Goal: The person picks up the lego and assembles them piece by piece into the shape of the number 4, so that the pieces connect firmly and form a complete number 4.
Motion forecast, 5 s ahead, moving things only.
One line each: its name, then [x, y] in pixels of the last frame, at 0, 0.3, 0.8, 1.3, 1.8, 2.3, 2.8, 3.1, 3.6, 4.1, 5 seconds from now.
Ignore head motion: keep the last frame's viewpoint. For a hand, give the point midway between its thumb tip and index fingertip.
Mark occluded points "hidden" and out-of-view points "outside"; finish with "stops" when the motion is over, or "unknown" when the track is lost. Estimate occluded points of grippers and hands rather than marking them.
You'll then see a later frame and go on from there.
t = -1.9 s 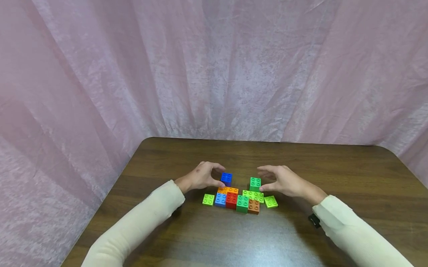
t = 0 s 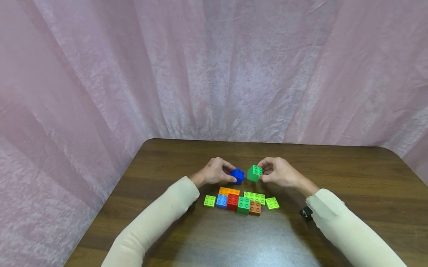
dark blue square brick: [238, 177] [239, 177] [241, 177] [240, 178] [240, 178] [243, 179] [253, 181] stops
long orange plate: [229, 191] [229, 191] [229, 191] [229, 191] [229, 191] [229, 191] [229, 191] [229, 191] [229, 191] [234, 178] [242, 165]
left hand: [234, 175] [237, 175] [239, 176] [239, 176] [238, 176] [235, 177] [220, 188] [220, 191] [221, 191] [224, 177] [233, 164]

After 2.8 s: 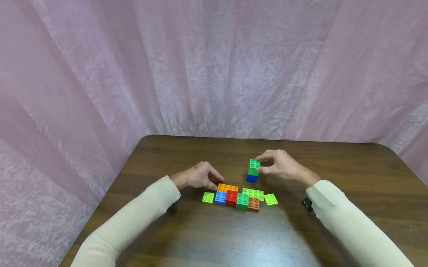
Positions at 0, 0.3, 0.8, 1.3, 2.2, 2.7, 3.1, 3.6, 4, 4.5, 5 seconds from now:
long orange plate: [228, 188] [228, 188] [228, 188] [232, 174] [241, 162] [244, 162] stops
left hand: [219, 185] [218, 187] [220, 187] [223, 174] [232, 161] [235, 162] stops

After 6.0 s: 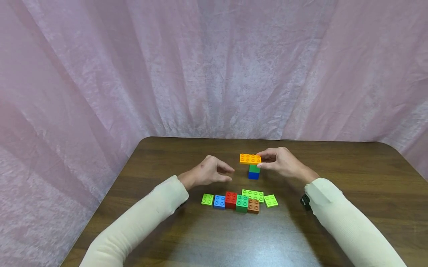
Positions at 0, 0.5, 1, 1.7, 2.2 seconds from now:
long lime green plate: [253, 195] [253, 195] [253, 195] [250, 194] [243, 192]
left hand: [231, 177] [237, 188] [241, 192] [241, 193] [235, 189]

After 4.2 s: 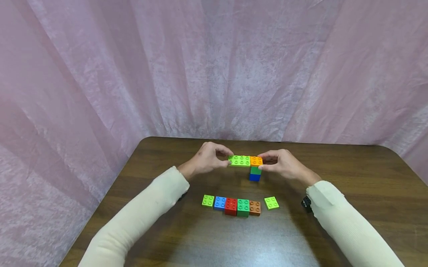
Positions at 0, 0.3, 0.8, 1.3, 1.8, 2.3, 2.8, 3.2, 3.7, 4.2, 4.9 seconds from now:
left hand: [230, 160] [230, 158] [233, 157] [234, 159] [236, 158] [236, 158] [235, 158] [235, 159] [231, 159] [220, 164] [206, 194]

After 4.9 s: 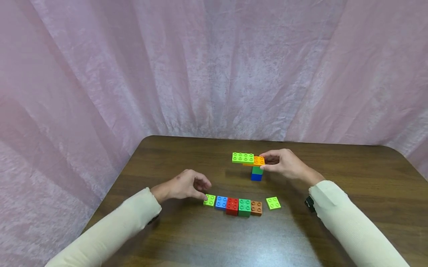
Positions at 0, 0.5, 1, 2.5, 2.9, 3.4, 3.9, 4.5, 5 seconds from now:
small lime green square plate: [210, 200] [209, 200] [210, 194] [225, 173] [227, 169] [232, 165] stops
left hand: [207, 193] [207, 200] [206, 194] [222, 173] [223, 168] [229, 162] [232, 158] stops

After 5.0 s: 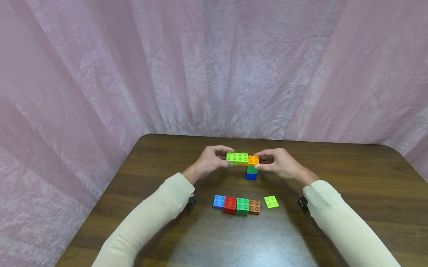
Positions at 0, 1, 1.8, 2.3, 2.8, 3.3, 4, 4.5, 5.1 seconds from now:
small lime green square plate: [271, 202] [271, 202] [271, 202] [271, 202] [271, 202] [271, 202] [270, 200] [265, 182] [260, 167]
right hand: [253, 161] [251, 162] [251, 162] [253, 162] [267, 177] [269, 196] [266, 201] [262, 184] [257, 168]

